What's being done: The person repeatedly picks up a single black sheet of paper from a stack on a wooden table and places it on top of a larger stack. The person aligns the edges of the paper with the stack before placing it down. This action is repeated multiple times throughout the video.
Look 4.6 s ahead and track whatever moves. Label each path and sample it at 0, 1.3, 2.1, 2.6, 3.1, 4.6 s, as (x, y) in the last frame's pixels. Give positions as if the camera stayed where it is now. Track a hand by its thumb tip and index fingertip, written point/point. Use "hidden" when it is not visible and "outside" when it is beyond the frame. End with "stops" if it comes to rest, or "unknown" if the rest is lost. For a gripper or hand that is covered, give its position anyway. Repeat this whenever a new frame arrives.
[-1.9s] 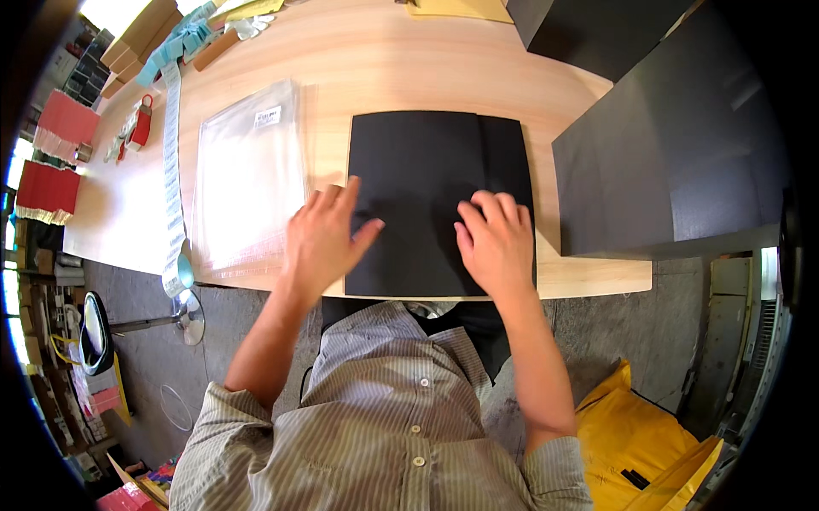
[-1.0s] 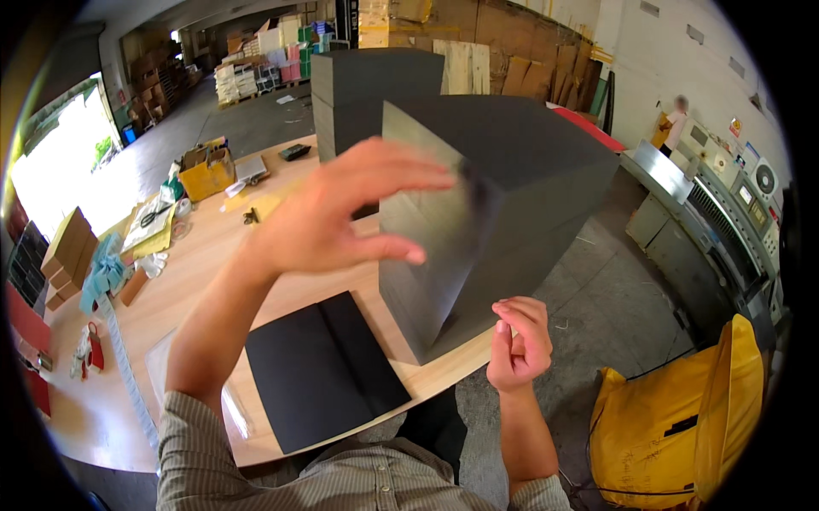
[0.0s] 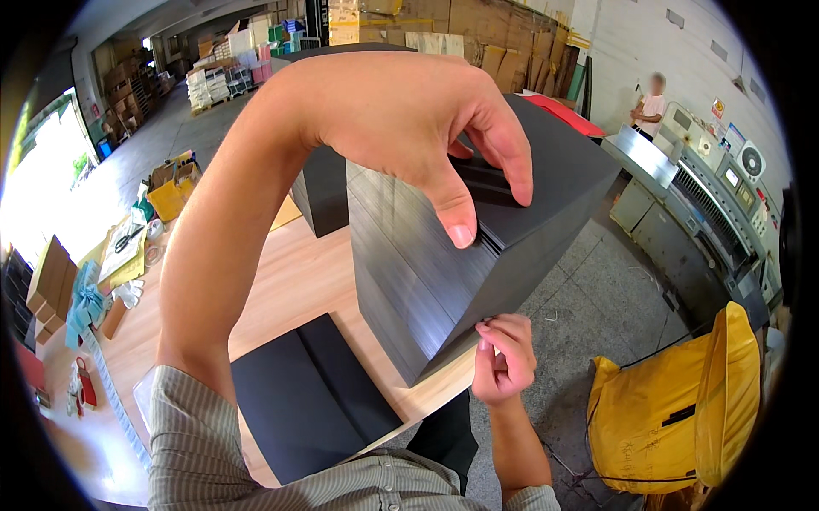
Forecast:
bunch of black paper sheets: (540, 160) (536, 139) (528, 138) (536, 134) (540, 131) (533, 143)
right hand: (484, 339)/(482, 331) (472, 286)/(496, 250) (476, 289)/(495, 255) (479, 288)/(498, 255) (476, 289)/(495, 257) (480, 286)/(501, 246)

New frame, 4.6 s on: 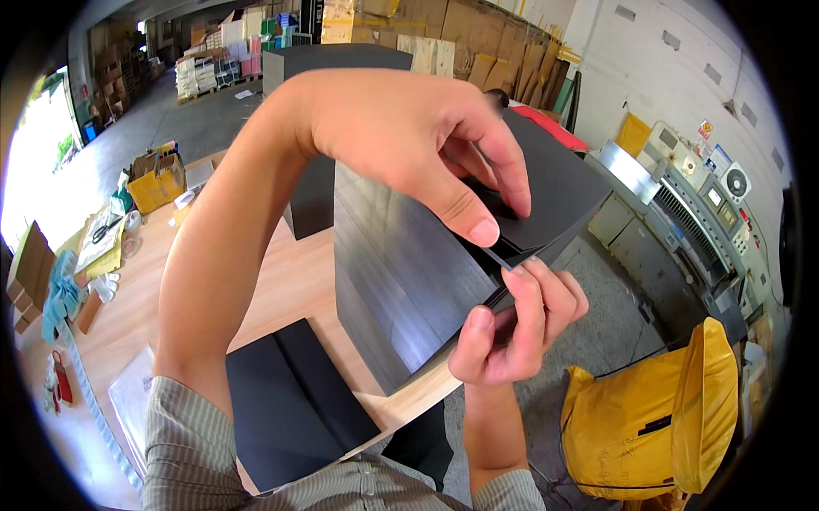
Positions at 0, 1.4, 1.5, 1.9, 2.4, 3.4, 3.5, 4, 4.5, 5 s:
bunch of black paper sheets: (540, 169) (545, 155) (539, 152) (525, 127) (528, 150) (529, 143) (531, 141) (542, 150) stops
left hand: (469, 244)/(514, 208) (457, 267)/(518, 205) (464, 267)/(524, 201) (483, 177)/(539, 195) (460, 271)/(525, 213) (476, 239)/(526, 207) (476, 219)/(528, 207) (426, 192)/(500, 223) (453, 265)/(517, 206) (452, 259)/(515, 199)

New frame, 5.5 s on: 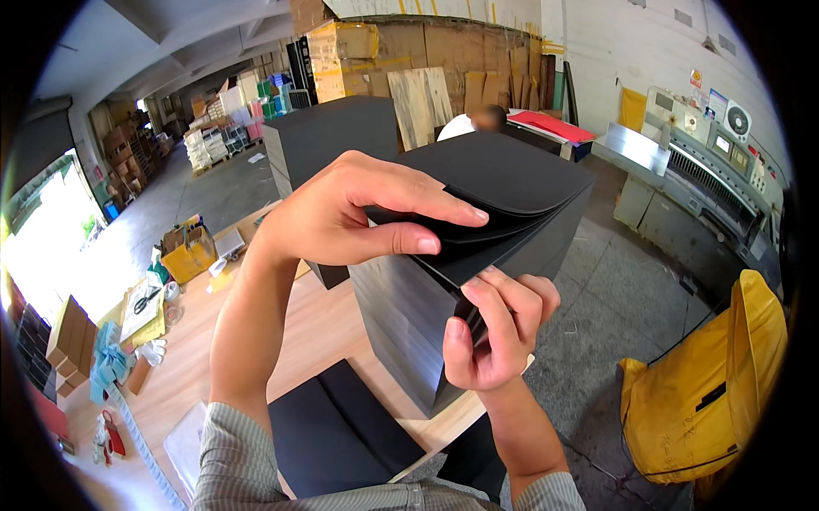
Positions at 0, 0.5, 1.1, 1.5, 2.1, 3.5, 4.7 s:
bunch of black paper sheets: (486, 171) (480, 167) (452, 222) (452, 217) (454, 218) (474, 188) (472, 173)
left hand: (435, 262)/(468, 222) (406, 224)/(474, 229) (438, 287)/(478, 239) (433, 285)/(474, 237) (434, 284)/(472, 233) (434, 290)/(478, 232) (423, 232)/(475, 234)
right hand: (451, 318)/(459, 283) (454, 319)/(465, 285) (463, 321)/(477, 280) (464, 320)/(480, 278) (460, 321)/(474, 280) (460, 321)/(471, 281) (456, 316)/(467, 282)

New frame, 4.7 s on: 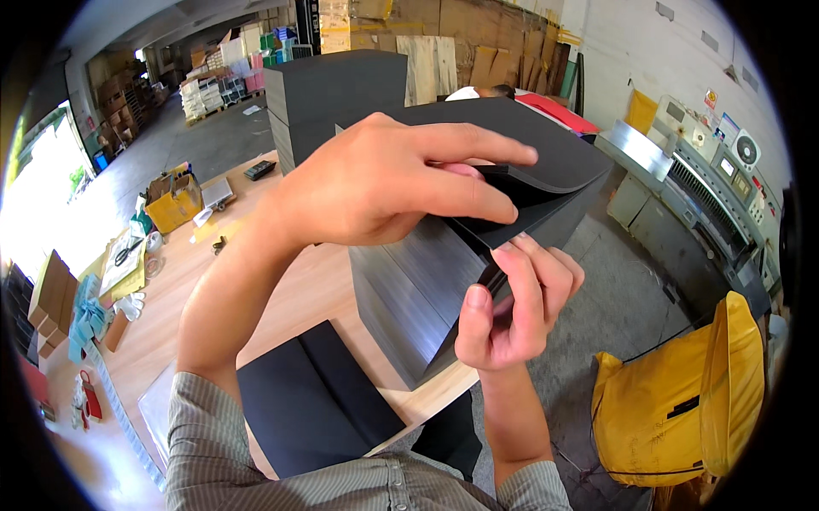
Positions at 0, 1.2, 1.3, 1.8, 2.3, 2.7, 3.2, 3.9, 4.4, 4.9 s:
bunch of black paper sheets: (514, 130) (486, 179) (485, 178) (512, 145) (515, 136) (526, 130) (519, 136) (522, 138) (522, 129) (524, 153)
left hand: (452, 186)/(511, 197) (469, 233)/(531, 204) (469, 230)/(533, 201) (469, 243)/(514, 204) (468, 236)/(517, 206) (467, 234)/(515, 204) (467, 231)/(513, 200) (463, 236)/(519, 199) (417, 193)/(493, 204) (450, 249)/(503, 212)
right hand: (474, 285)/(492, 248) (481, 291)/(503, 247) (481, 291)/(503, 248) (480, 290)/(498, 252) (474, 285)/(495, 250) (476, 283)/(495, 248) (474, 282)/(492, 248) (468, 278)/(494, 232) (463, 271)/(502, 225) (474, 278)/(507, 252)

